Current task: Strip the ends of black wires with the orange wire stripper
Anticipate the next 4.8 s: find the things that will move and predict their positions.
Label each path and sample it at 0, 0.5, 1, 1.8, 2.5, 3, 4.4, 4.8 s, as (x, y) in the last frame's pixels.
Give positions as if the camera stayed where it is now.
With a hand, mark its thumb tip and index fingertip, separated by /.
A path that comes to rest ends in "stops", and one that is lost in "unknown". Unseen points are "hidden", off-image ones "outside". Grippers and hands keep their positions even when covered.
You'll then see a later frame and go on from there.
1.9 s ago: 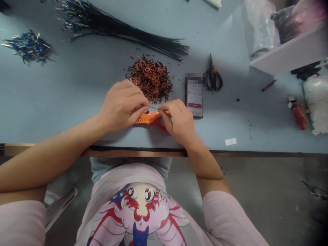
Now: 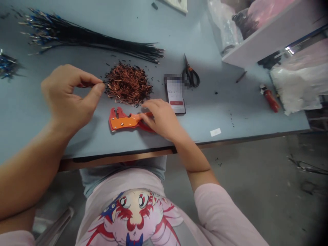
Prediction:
orange wire stripper: (131, 122) (130, 123) (144, 99) (140, 108) (141, 109) (143, 107) (141, 109) (140, 109)
short black wire: (105, 83) (104, 80) (114, 88) (132, 108) (132, 112) (133, 112) (134, 113) (131, 113)
left hand: (100, 85)/(100, 86) (100, 82)/(98, 80) (113, 92)/(110, 89) (128, 110)/(132, 111) (129, 113)/(135, 113) (131, 113)/(136, 113) (130, 114)/(134, 114) (132, 114)/(133, 113)
right hand: (141, 115)/(141, 107) (139, 129)/(138, 119) (146, 105)/(140, 106) (146, 119)/(133, 118) (145, 119)/(136, 121) (142, 114)/(142, 123) (154, 119)/(139, 125) (152, 120)/(137, 123)

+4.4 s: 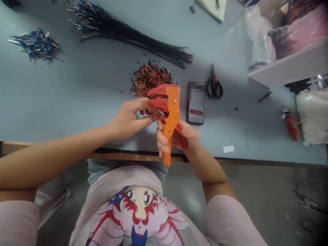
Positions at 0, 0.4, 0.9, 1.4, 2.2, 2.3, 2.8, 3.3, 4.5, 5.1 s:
orange wire stripper: (173, 115) (171, 114) (170, 116) (172, 112) (155, 122) (166, 108) (171, 109) (170, 110) (173, 106) (171, 108)
short black wire: (160, 116) (158, 115) (158, 117) (159, 115) (138, 81) (139, 81) (146, 90) (150, 96) (150, 93) (150, 96)
left hand: (157, 116)/(160, 117) (161, 117)/(159, 116) (158, 118)/(161, 118) (158, 116)/(161, 115) (139, 81)/(134, 82) (142, 82)/(137, 83) (145, 90)/(143, 90) (148, 97)/(147, 98) (146, 97)/(144, 95) (147, 98)/(145, 98)
right hand: (184, 128)/(164, 129) (183, 128)/(162, 127) (178, 129)/(161, 130) (171, 118)/(164, 128) (157, 136)/(147, 125) (163, 128)/(157, 111) (164, 123)/(163, 115) (162, 123)/(161, 117) (167, 119)/(164, 120) (164, 122)/(161, 122)

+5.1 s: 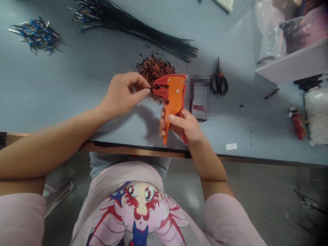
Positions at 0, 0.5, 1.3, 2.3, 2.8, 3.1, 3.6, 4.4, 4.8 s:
orange wire stripper: (174, 102) (175, 102) (175, 102) (166, 111) (148, 126) (149, 125) (149, 125) (151, 125) (199, 85)
short black wire: (153, 89) (154, 91) (152, 91) (138, 69) (154, 94) (161, 109) (138, 72) (141, 70) (153, 79)
left hand: (150, 91)/(148, 91) (151, 93)/(148, 94) (150, 94)/(147, 94) (149, 66)/(132, 73) (151, 94)/(149, 95) (157, 108)/(157, 110) (137, 78)/(135, 79) (147, 73)/(139, 69) (157, 82)/(152, 80)
right hand: (167, 116)/(163, 116) (166, 115)/(165, 117) (170, 110)/(167, 119) (160, 125)/(163, 109) (153, 125)/(158, 116) (166, 111)/(162, 111) (187, 99)/(182, 100) (157, 130)/(155, 119) (201, 93)/(175, 93)

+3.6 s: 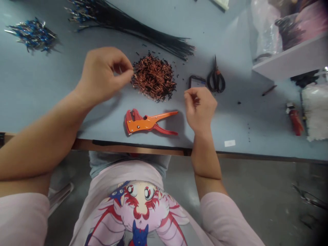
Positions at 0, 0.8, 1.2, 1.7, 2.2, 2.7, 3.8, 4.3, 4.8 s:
orange wire stripper: (147, 124) (149, 123) (194, 82) (170, 97) (171, 96) (170, 98) (169, 100) (171, 100) (169, 97)
short black wire: (134, 70) (137, 69) (149, 76) (156, 94) (154, 89) (148, 78) (148, 82) stops
left hand: (134, 77)/(132, 78) (143, 71)/(135, 68) (152, 79)/(148, 78) (157, 96)/(153, 95) (157, 91)/(151, 91) (149, 78)/(142, 78) (147, 82)/(145, 84) stops
right hand: (184, 96)/(179, 98) (155, 128)/(153, 117) (196, 90)/(172, 91) (170, 108)/(158, 106) (171, 105)/(160, 104) (167, 109)/(158, 106) (162, 113)/(159, 111) (162, 112)/(161, 114) (169, 108)/(161, 109)

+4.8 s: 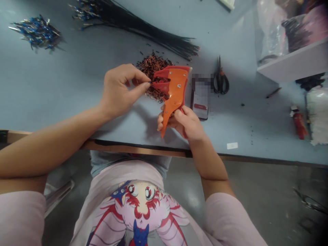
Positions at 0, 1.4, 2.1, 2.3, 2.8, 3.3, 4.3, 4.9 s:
orange wire stripper: (174, 98) (148, 122) (148, 122) (148, 122) (148, 122) (188, 88) (173, 105) (172, 105)
short black wire: (153, 83) (163, 105) (147, 74) (141, 65) (139, 58) (142, 51) (162, 106) (162, 107)
left hand: (151, 83)/(148, 84) (158, 106)/(158, 108) (151, 104)/(147, 104) (144, 68)/(138, 68) (148, 64)/(136, 60) (148, 63)/(137, 62) (167, 108)/(164, 105) (168, 110)/(163, 109)
right hand: (174, 109)/(164, 109) (171, 110)/(170, 106) (174, 109)/(170, 111) (183, 100)/(178, 98) (153, 136)/(154, 115) (183, 106)/(176, 99) (176, 111)/(160, 121) (176, 107)/(164, 125)

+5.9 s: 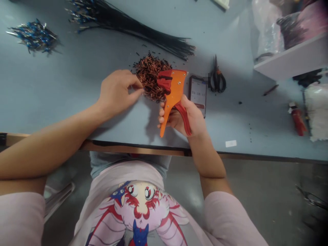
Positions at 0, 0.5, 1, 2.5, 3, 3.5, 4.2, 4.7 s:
orange wire stripper: (174, 96) (177, 96) (179, 96) (190, 93) (192, 94) (188, 94) (162, 114) (162, 109)
left hand: (145, 90)/(144, 91) (133, 85)/(131, 85) (134, 85)/(134, 86) (82, 72)/(79, 71) (126, 74)/(127, 75) unknown
right hand: (182, 86)/(164, 106) (180, 89)/(165, 105) (178, 88)/(166, 103) (189, 82)/(178, 91) (188, 86)/(176, 95) (178, 91)/(172, 98) (151, 129)/(155, 124) (150, 116)/(152, 115)

